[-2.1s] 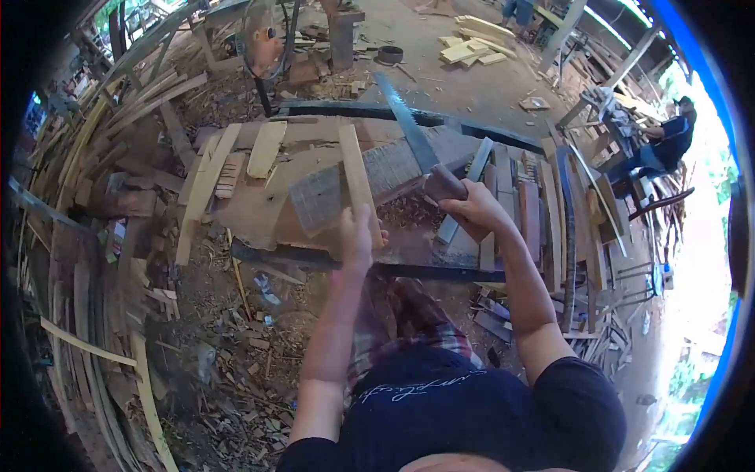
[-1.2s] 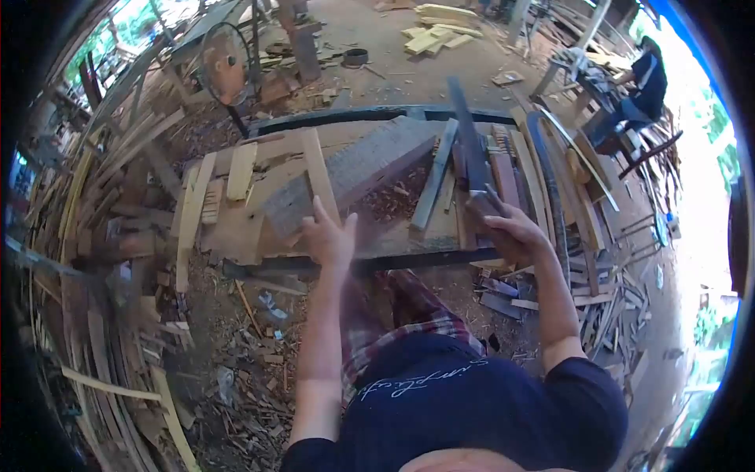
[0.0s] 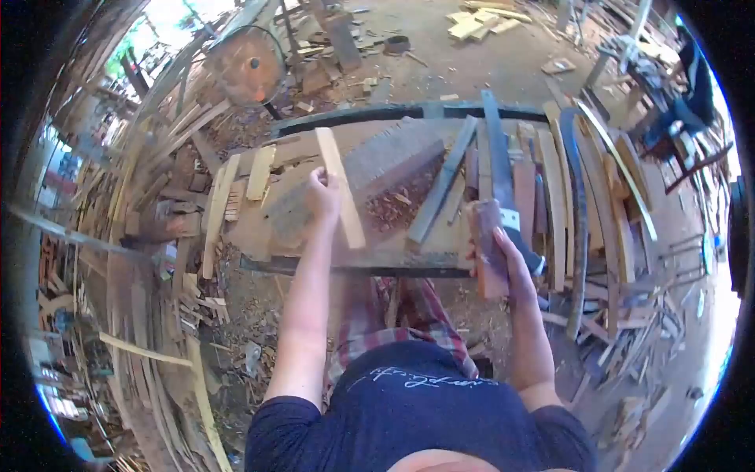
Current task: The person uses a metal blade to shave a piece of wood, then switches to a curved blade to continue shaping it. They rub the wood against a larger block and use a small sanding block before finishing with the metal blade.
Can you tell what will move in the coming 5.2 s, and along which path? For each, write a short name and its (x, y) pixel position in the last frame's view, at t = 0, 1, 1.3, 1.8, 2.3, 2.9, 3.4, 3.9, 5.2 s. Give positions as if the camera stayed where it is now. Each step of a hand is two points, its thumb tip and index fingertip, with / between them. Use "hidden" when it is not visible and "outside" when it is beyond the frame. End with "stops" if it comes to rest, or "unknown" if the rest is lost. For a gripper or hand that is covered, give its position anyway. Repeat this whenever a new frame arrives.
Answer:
light wooden slat: (340, 186) (324, 181) (334, 193) (335, 192) (326, 177) (332, 184) (324, 173) (324, 170) (337, 185)
brown wooden sanding block: (487, 245) (331, 201) (315, 142) (315, 149) (318, 174) (310, 171) (325, 193) (323, 195) (350, 209)
left hand: (331, 173)/(323, 170) (327, 217)/(351, 217) (329, 216)/(361, 221) (332, 217)/(357, 222) (331, 217)/(355, 218) (337, 219)/(361, 222) (329, 215)/(351, 217) (330, 216)/(354, 218) (343, 215)/(353, 222)
right hand: (497, 229)/(480, 228) (329, 214)/(329, 174) (309, 143)/(306, 117) (312, 151)/(310, 124) (319, 178)/(313, 150) (309, 172)/(300, 144) (327, 200)/(321, 168) (328, 199)/(319, 171) (348, 223)/(348, 186)

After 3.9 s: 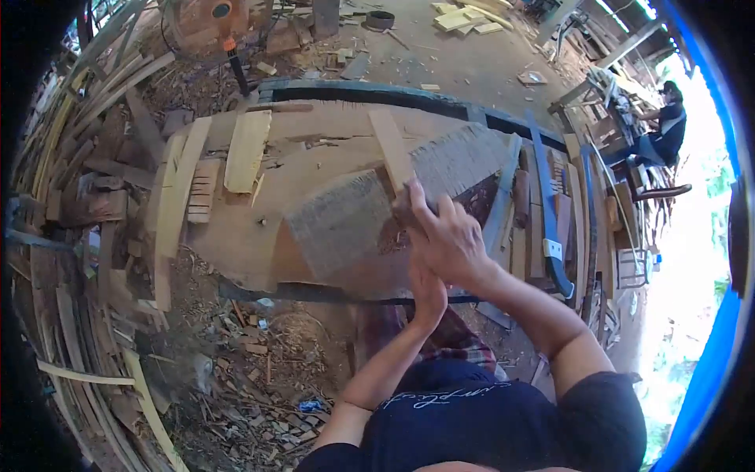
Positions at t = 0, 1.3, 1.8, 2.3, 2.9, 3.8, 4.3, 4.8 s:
light wooden slat: (400, 175) (421, 201) (416, 199) (419, 203) (417, 199) stops
brown wooden sanding block: (413, 216) (497, 258) (386, 104) (394, 141) (389, 140) (413, 194) (391, 137) (372, 101)
right hand: (416, 222)/(413, 180) (488, 275)/(503, 229) (374, 106)/(377, 85) (388, 149)/(386, 116) (384, 148)/(383, 112) (408, 201)/(407, 162) (384, 139)/(386, 103) (368, 102)/(366, 77)

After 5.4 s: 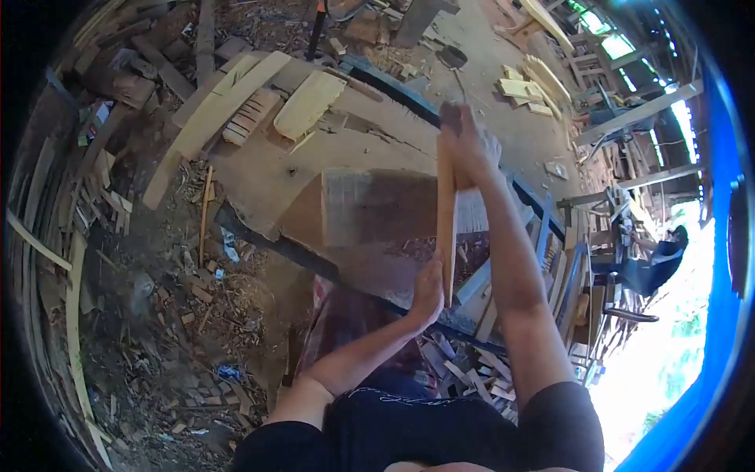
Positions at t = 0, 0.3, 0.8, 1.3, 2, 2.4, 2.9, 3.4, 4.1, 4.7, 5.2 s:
light wooden slat: (446, 217) (445, 214) (447, 210) (444, 214) (446, 207) (445, 223) (446, 218) (454, 236) (453, 230) (501, 294) (547, 311)
brown wooden sanding block: (454, 130) (457, 221) (453, 241) (451, 218) (453, 235) (450, 150) (462, 127) (490, 336) (480, 367) (492, 358) (556, 310)
left hand: (430, 257)/(446, 255) (434, 256)/(452, 268) (433, 252)/(453, 267) (433, 253)/(456, 261) (432, 253)/(448, 269) (434, 249)/(449, 269) (432, 250)/(443, 274) (446, 267)/(443, 273) (450, 255)/(447, 247) (520, 271)/(508, 241) (584, 277)/(560, 271)
right hand: (448, 127)/(461, 105) (451, 227)/(468, 194) (450, 240)/(464, 205) (444, 225)/(458, 194) (448, 243)/(460, 209) (448, 157)/(460, 126) (454, 123)/(465, 103) (482, 333)/(493, 304) (483, 362)/(485, 335) (500, 352)/(508, 326) (549, 316)/(574, 286)

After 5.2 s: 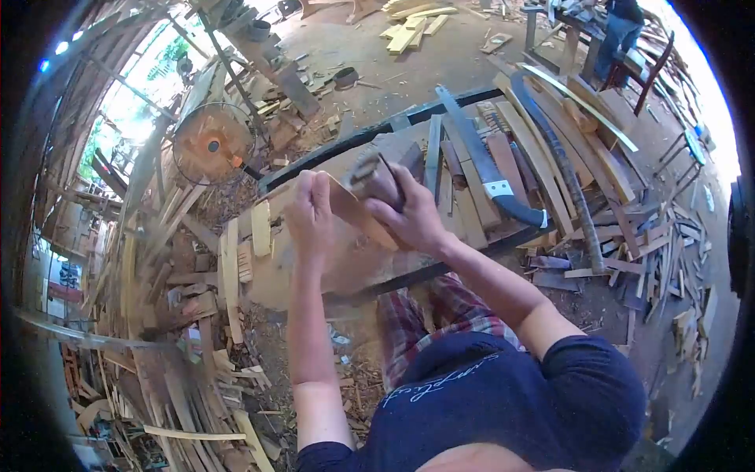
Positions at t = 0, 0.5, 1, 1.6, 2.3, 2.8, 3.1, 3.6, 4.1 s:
light wooden slat: (353, 210) (342, 213) (340, 218) (323, 227) (314, 227) (311, 232) (319, 231) (307, 236) (305, 238)
brown wooden sanding block: (380, 194) (347, 174) (348, 180) (390, 234) (364, 227) (390, 237) (345, 213) (385, 237) (393, 239)
left hand: (321, 174)/(323, 187) (313, 174)/(323, 191) (316, 178)/(322, 195) (277, 205)/(291, 216) (285, 208)/(294, 219) (274, 211)/(282, 222) (293, 202)/(299, 215) (278, 214)/(286, 224) (278, 211)/(285, 224)
right hand: (364, 208)/(383, 161) (342, 195)/(356, 163) (340, 197)/(355, 151) (372, 226)/(390, 210) (347, 220)/(361, 199) (370, 227)/(384, 210) (326, 208)/(339, 184) (367, 226)/(378, 208) (376, 228)/(390, 217)

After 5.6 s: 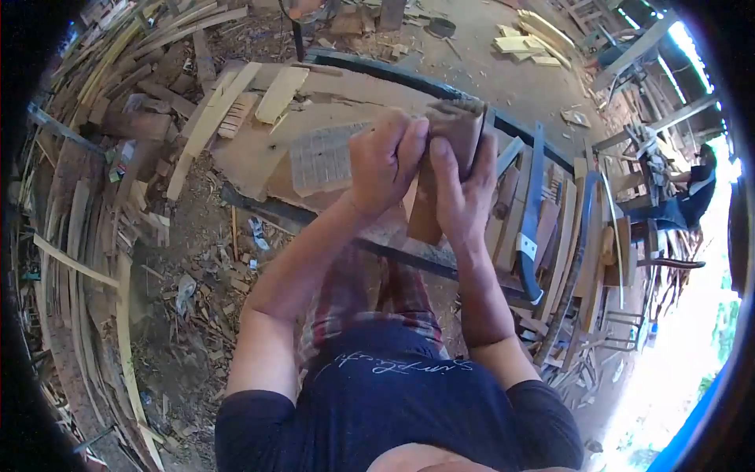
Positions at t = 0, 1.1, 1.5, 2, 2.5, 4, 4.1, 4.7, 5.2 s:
light wooden slat: (410, 195) (368, 143) (389, 161) (397, 162) (399, 170) (399, 165) (396, 154) (394, 156) (396, 148)
brown wooden sanding block: (446, 159) (448, 232) (442, 236) (437, 212) (405, 106) (395, 127) (401, 84) (404, 85) (486, 180)
left hand: (418, 122)/(405, 140) (297, 178)/(297, 175) (364, 189)/(381, 191) (385, 185)/(405, 190) (392, 181)/(408, 193) (390, 186)/(406, 195) (392, 181)/(405, 194) (386, 179)/(400, 193) (402, 194)/(389, 183)
right hand: (435, 145)/(460, 127) (440, 235)/(462, 230) (432, 249)/(456, 232) (424, 220)/(458, 182) (395, 107)/(404, 88) (389, 127)/(392, 95) (390, 88)/(395, 65) (392, 79)/(399, 61) (480, 179)/(502, 163)

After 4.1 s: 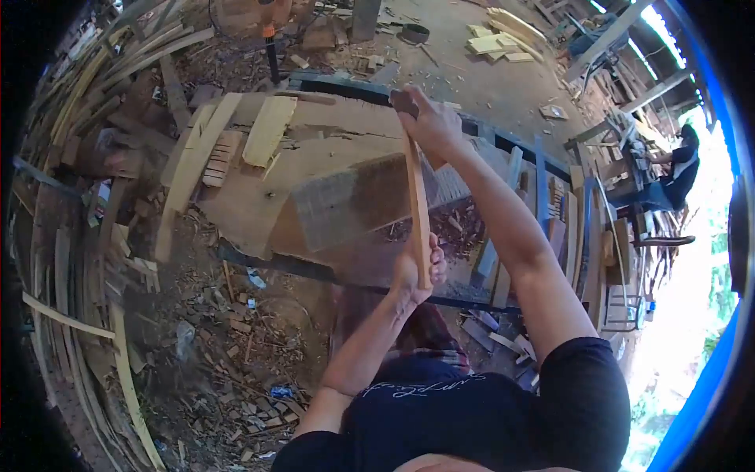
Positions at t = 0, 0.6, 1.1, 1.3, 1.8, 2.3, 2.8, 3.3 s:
light wooden slat: (418, 201) (416, 204) (418, 195) (417, 200) (401, 193) stops
brown wooden sanding block: (414, 118) (416, 119) (503, 214) (487, 215) (483, 232) stops
left hand: (416, 232)/(432, 245) (410, 230)/(427, 245) (431, 247)/(412, 232) (431, 248)/(404, 213) (409, 222)/(378, 190) (406, 275)/(361, 253) (429, 293)/(405, 273) (467, 330)/(467, 315)
right hand: (405, 125)/(408, 97) (406, 115)/(411, 92) (501, 217)/(521, 197) (479, 228)/(498, 206) (489, 369)/(493, 361) (456, 398)/(467, 386) (452, 421)/(464, 412) (476, 413)/(477, 404)

